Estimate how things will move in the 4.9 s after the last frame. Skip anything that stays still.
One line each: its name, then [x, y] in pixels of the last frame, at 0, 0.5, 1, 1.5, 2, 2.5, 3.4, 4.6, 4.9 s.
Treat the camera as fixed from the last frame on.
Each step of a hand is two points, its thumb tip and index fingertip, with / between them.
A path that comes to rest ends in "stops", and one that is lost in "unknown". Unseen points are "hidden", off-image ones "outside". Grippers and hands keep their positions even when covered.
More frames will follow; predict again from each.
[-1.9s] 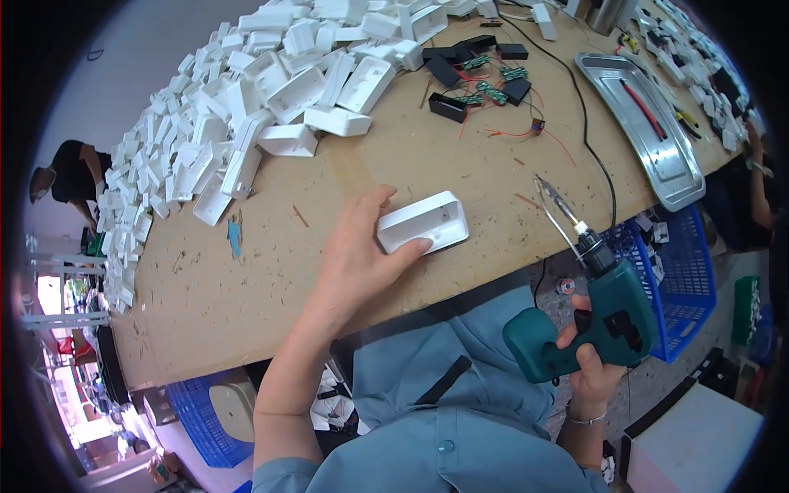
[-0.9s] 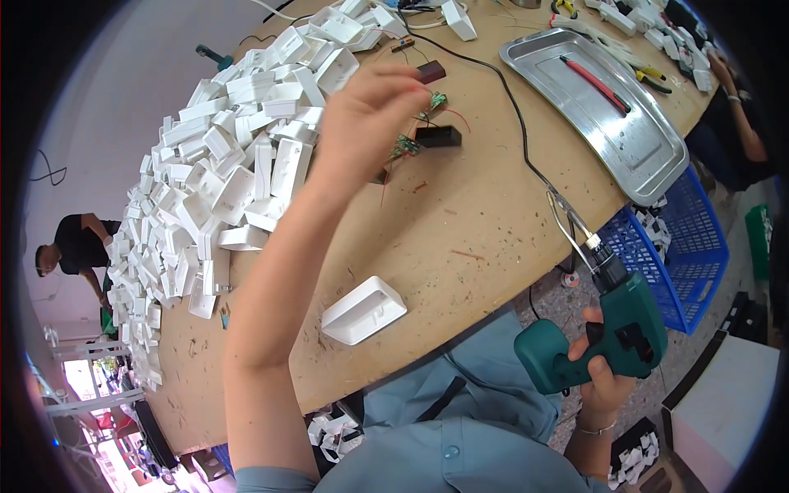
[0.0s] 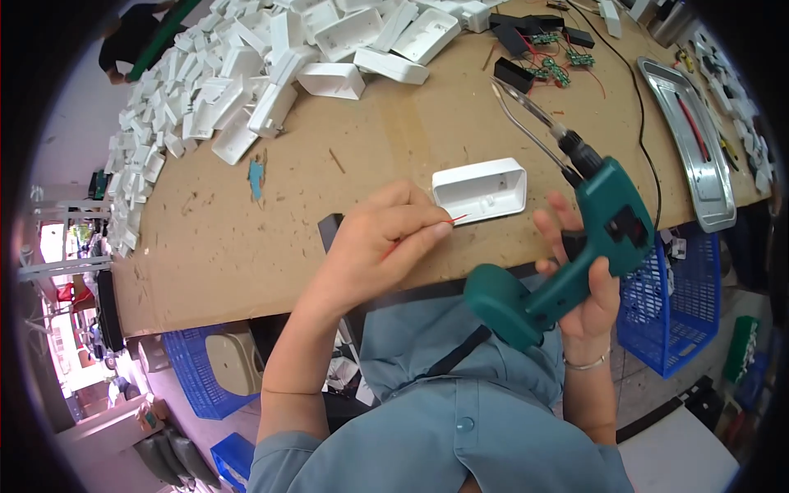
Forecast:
green soldering gun: [607, 228] [588, 198] [642, 271] [596, 340] [591, 322] [607, 345] [588, 315] [589, 316] [585, 311]
black capacitor with wired circuit board: [332, 232] [346, 239] [348, 238] [347, 239] [349, 240] stops
left hand: [438, 230]/[444, 222] [470, 239]/[474, 226] [472, 235]/[472, 228] [470, 201]/[467, 204] [471, 198]/[466, 203] [480, 204]/[481, 200] [478, 197]/[473, 199] [478, 193]/[478, 193] [479, 194]/[478, 191]
right hand: [606, 259]/[584, 194] [596, 225]/[561, 176] [623, 316]/[611, 243] [554, 378]/[575, 322] [549, 360]/[567, 310] [562, 382]/[585, 325] [540, 348]/[569, 301] [543, 350]/[577, 299] [541, 346]/[575, 294]

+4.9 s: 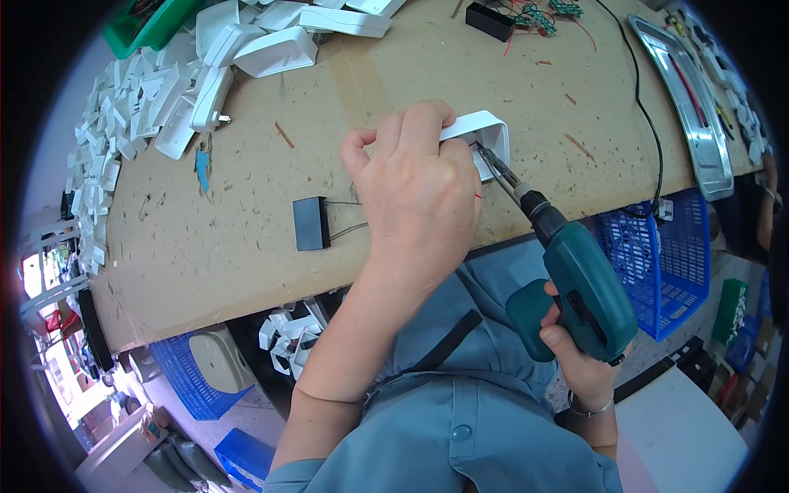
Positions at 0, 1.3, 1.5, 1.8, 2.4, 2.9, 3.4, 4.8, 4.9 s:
green soldering gun: [587, 290] [591, 287] [592, 287] [595, 296] [615, 315] [624, 300] [632, 214] hidden hidden
left hand: [456, 156]/[455, 153] [457, 154]/[455, 151] [457, 154]/[455, 151] [457, 155]/[454, 150] [457, 156]/[455, 151] [458, 211]/[454, 177] [455, 210]/[466, 194] [459, 188]/[460, 180] [459, 188]/[459, 179]
right hand: [538, 331]/[575, 270] [540, 331]/[580, 265] [542, 332]/[582, 265] [546, 339]/[584, 275] [566, 361]/[596, 287] [586, 342]/[608, 277] [631, 264]/[595, 183] unknown

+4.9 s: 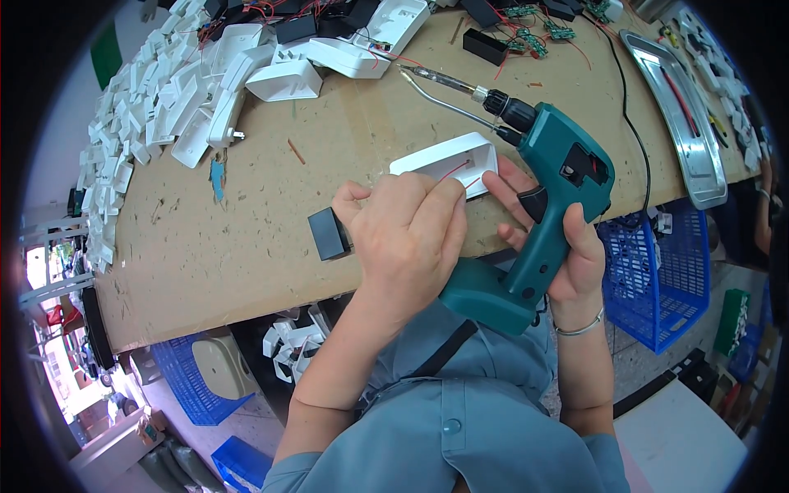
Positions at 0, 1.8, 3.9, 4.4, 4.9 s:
green soldering gun: hidden [580, 292] [579, 296] [594, 319] [604, 323]
left hand: [452, 203]/[452, 195] [439, 179]/[442, 177] [440, 176]/[442, 176] [442, 174]/[442, 169] [438, 168]/[438, 152]

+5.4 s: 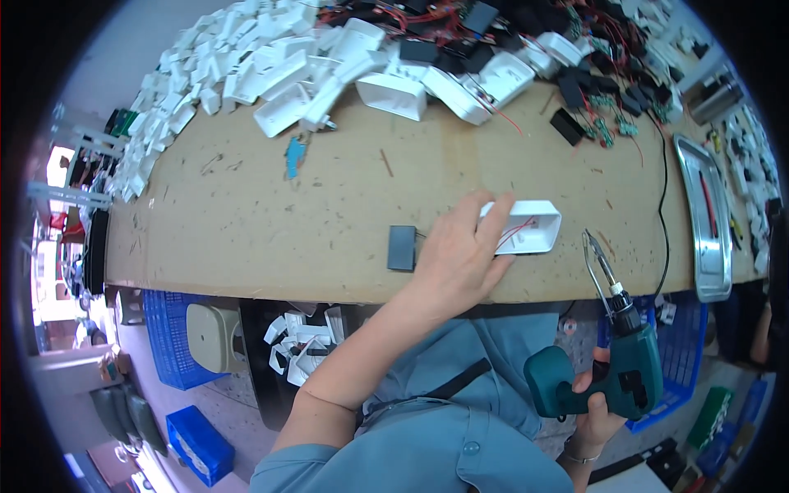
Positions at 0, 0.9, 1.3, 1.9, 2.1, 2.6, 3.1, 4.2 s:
green soldering gun: [629, 370] [631, 370] [682, 331] [699, 294] [701, 309] [760, 296] [741, 241] [748, 246]
handful of black capacitors with wired boards: hidden hidden [359, 3] outside [497, 34] [590, 137] [580, 137] [580, 137]
heap of black capacitors with red wires and boards: [493, 31] [493, 31] [493, 31] [493, 31] [493, 31] [493, 31] [493, 31] [516, 28]
left hand: [504, 259]/[509, 198] [283, 352]/[278, 321] outside outside [477, 16]/[488, 5] [580, 122]/[600, 111] [552, 107]/[577, 72] outside
right hand: [599, 398]/[619, 349] [599, 376]/[613, 317] [644, 358]/[651, 315] [662, 335]/[656, 297] [661, 346]/[656, 305] [718, 309]/[730, 283] [705, 253]/[722, 239] outside

